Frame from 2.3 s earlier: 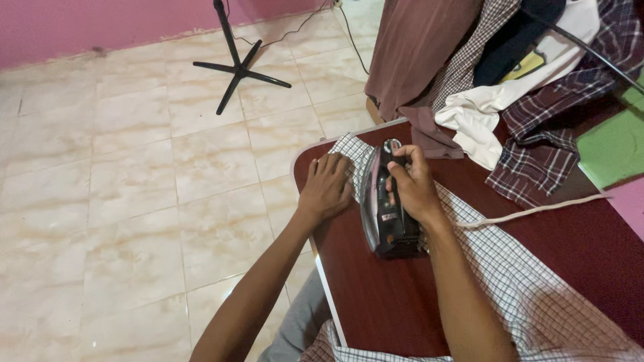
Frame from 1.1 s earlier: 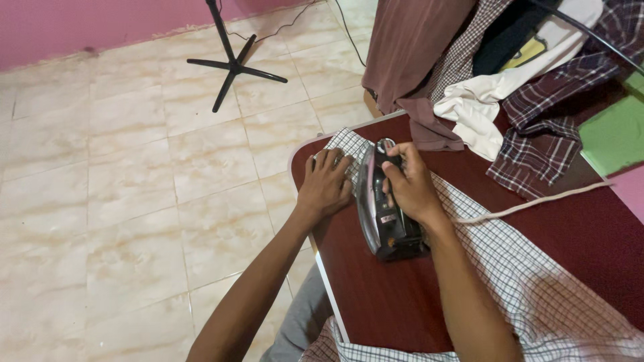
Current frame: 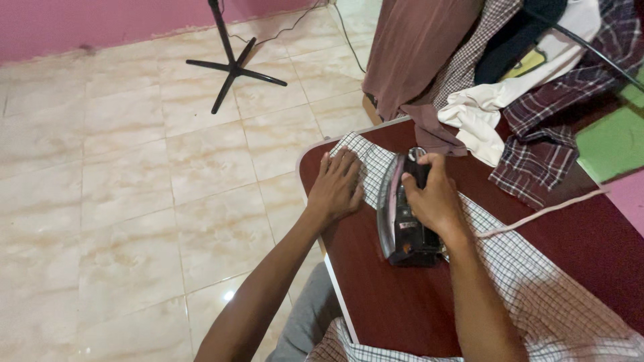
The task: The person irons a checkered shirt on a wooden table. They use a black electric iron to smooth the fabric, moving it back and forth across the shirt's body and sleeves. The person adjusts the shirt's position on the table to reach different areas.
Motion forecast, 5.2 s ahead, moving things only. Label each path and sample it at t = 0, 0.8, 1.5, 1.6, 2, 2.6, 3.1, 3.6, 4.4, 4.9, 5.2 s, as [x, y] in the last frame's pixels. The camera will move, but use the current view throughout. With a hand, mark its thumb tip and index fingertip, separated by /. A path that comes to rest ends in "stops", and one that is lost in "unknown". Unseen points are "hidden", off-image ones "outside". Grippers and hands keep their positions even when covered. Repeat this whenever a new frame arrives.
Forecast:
black electric iron: [406, 213] [410, 215] [438, 236] [437, 235] [451, 243] [466, 238] [467, 256] [484, 266] [473, 277] [458, 280] [476, 277]
left hand: [360, 186]/[357, 159] [363, 183]/[360, 162] [357, 183]/[357, 158] [356, 179]/[354, 158] [419, 182]/[427, 171] [430, 206]/[441, 186] [429, 207]/[437, 190] [431, 208]/[440, 192] [429, 206]/[436, 191] stops
right hand: [406, 174]/[421, 161] [412, 182]/[416, 152] [438, 188]/[449, 155] [439, 191]/[446, 160] [461, 190]/[462, 155] [473, 189]/[480, 160] [479, 216]/[486, 177] [497, 224]/[509, 187] [481, 235]/[488, 197] [462, 240]/[466, 202] [489, 237]/[499, 201]

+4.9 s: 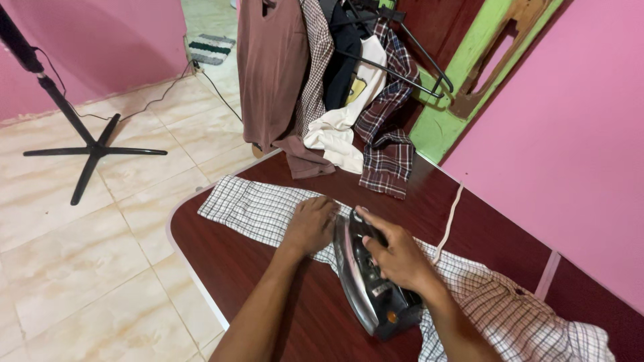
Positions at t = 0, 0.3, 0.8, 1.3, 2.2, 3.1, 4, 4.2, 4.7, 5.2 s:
black electric iron: [375, 278] [388, 269] [389, 262] [393, 268] [388, 278] [403, 268] [414, 263] [408, 267] [420, 264] [423, 265]
left hand: [332, 221]/[336, 207] [331, 223]/[335, 208] [332, 222]/[336, 207] [330, 221]/[335, 205] [346, 229]/[349, 209] [361, 250]/[367, 220] [359, 248]/[367, 226] stops
right hand: [366, 242]/[359, 209] [385, 231]/[381, 200] [384, 224]/[382, 194] [384, 231]/[382, 201] [383, 242]/[377, 213] [400, 228]/[400, 201] [416, 225]/[422, 200] [407, 229]/[410, 204] [421, 224]/[424, 200] [426, 227]/[428, 204]

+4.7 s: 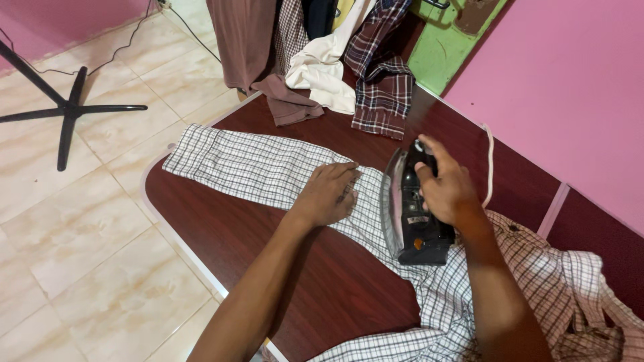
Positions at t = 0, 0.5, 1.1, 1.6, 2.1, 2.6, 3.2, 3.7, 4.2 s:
black electric iron: [417, 208] [420, 209] [428, 217] [431, 259] [440, 262] [446, 265] [446, 262] [447, 248] [447, 253]
left hand: [354, 196]/[357, 174] [352, 196]/[355, 174] [351, 192]/[354, 170] [381, 221]/[388, 189] [381, 221]/[385, 191] [380, 222]/[386, 191] [379, 219]/[385, 189] [375, 216]/[381, 189] [375, 215]/[380, 186]
right hand: [418, 166]/[421, 139] [423, 169]/[425, 143] [432, 177]/[434, 150] [431, 217]/[427, 183] [435, 218]/[432, 186] [443, 224]/[443, 192] [438, 219]/[435, 183] [456, 204]/[460, 175] [448, 201]/[449, 170]

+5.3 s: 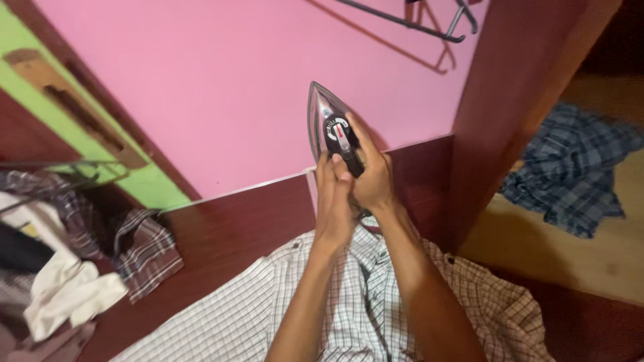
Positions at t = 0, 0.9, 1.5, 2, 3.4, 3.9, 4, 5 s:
black electric iron: [336, 133] [376, 137] [378, 145] [361, 138] [348, 158] stops
white checkered shirt: [362, 307] [362, 307] [362, 307] [362, 307] [328, 313] [338, 308] [337, 309] [326, 330]
left hand: [341, 171]/[331, 149] [389, 173]/[379, 154] [396, 186]/[388, 162] [350, 179]/[373, 153] [329, 228]/[318, 228] [335, 233]/[323, 234] [334, 234]/[324, 235] [340, 248]/[350, 254]
right hand: [339, 156]/[354, 114] [390, 164]/[414, 146] [390, 177]/[417, 161] [352, 173]/[392, 151] [318, 209]/[328, 207] [327, 208]/[333, 214] [327, 208]/[333, 214] [358, 236]/[359, 236]

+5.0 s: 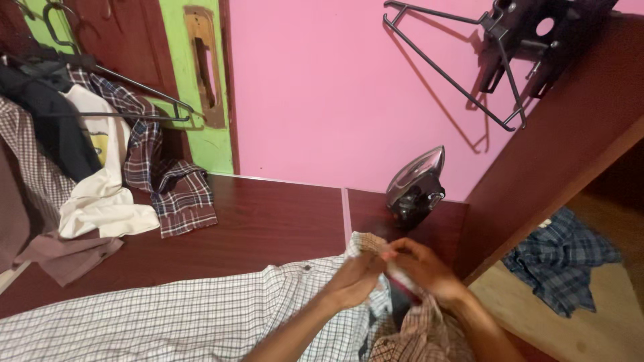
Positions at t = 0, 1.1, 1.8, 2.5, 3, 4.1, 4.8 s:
white checkered shirt: [332, 330] [340, 333] [289, 305] [290, 304] [291, 298] [293, 304] [297, 307]
left hand: [383, 259]/[382, 269] [323, 359]/[377, 275] [257, 183]/[279, 144] [259, 348]/[284, 313] [111, 277]/[132, 247] outside/[97, 320] outside
right hand: [391, 257]/[387, 258] [387, 251]/[386, 242] [379, 251]/[375, 211] [375, 255]/[379, 251] [454, 229]/[470, 229] [420, 287]/[406, 261] outside

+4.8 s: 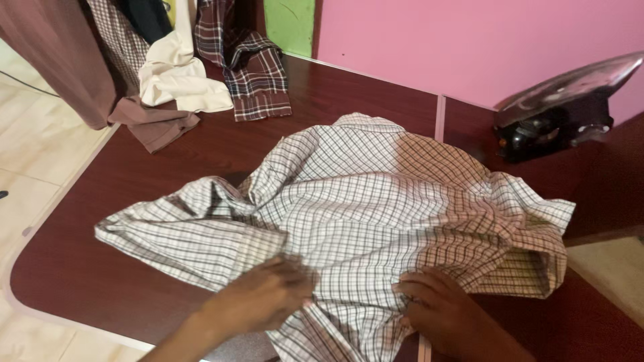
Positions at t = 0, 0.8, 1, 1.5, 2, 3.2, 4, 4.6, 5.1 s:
white checkered shirt: [357, 231] [353, 226] [354, 227] [350, 227] [346, 230] [353, 223] [346, 235] [378, 250] [371, 228]
left hand: [310, 306]/[307, 293] [307, 330]/[312, 285] [269, 312]/[272, 287] [337, 356]/[335, 295] [315, 337]/[314, 280] [378, 304]/[434, 306] outside/[469, 358] [378, 215]/[364, 178] [367, 237]/[363, 158]
right hand: [402, 327]/[403, 314] [432, 294]/[421, 292] [536, 282]/[523, 276] [521, 308]/[521, 294] [542, 316]/[547, 300] [558, 334]/[556, 296] [493, 309]/[481, 275] [444, 220]/[451, 192] [414, 198]/[438, 162]

